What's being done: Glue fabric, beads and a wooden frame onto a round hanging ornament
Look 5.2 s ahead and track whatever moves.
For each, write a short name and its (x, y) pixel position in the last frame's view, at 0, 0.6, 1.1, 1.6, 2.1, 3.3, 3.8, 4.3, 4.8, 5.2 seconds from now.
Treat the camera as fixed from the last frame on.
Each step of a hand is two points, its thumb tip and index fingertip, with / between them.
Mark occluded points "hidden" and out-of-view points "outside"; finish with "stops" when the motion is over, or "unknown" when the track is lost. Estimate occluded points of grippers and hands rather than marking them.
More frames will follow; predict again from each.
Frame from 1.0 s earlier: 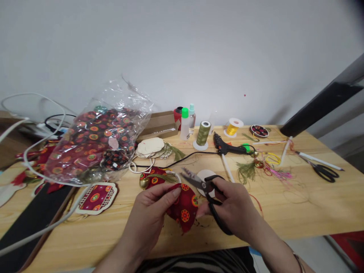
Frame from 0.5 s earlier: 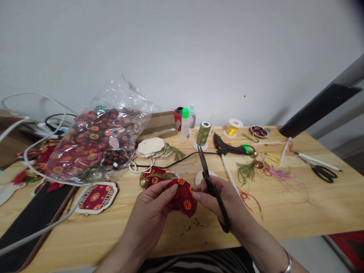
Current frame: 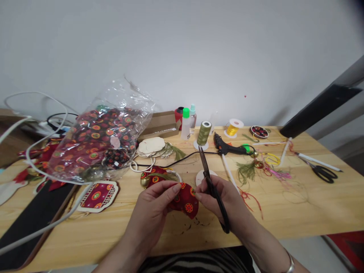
large black-handled scissors: (212, 187) (219, 180) (213, 187) (202, 196) (202, 196) (203, 196) stops
red patterned fabric piece: (184, 199) (187, 196) (186, 198) (184, 201) (184, 202) (183, 207) stops
left hand: (181, 184)/(180, 182) (179, 182)/(184, 183) (184, 186)/(182, 184) (183, 190)/(184, 186) (184, 192)/(184, 185) (187, 192)/(187, 186) stops
right hand: (195, 196)/(202, 192) (200, 187)/(208, 186) (199, 200)/(212, 191) (195, 205)/(203, 194) (196, 204)/(204, 194) (202, 199)/(205, 192) (200, 201)/(205, 190) (199, 201)/(204, 190) (201, 200)/(204, 189) (202, 199)/(204, 189)

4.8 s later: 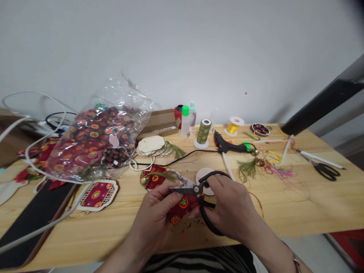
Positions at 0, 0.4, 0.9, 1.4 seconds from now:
large black-handled scissors: (202, 193) (203, 192) (203, 190) (216, 187)

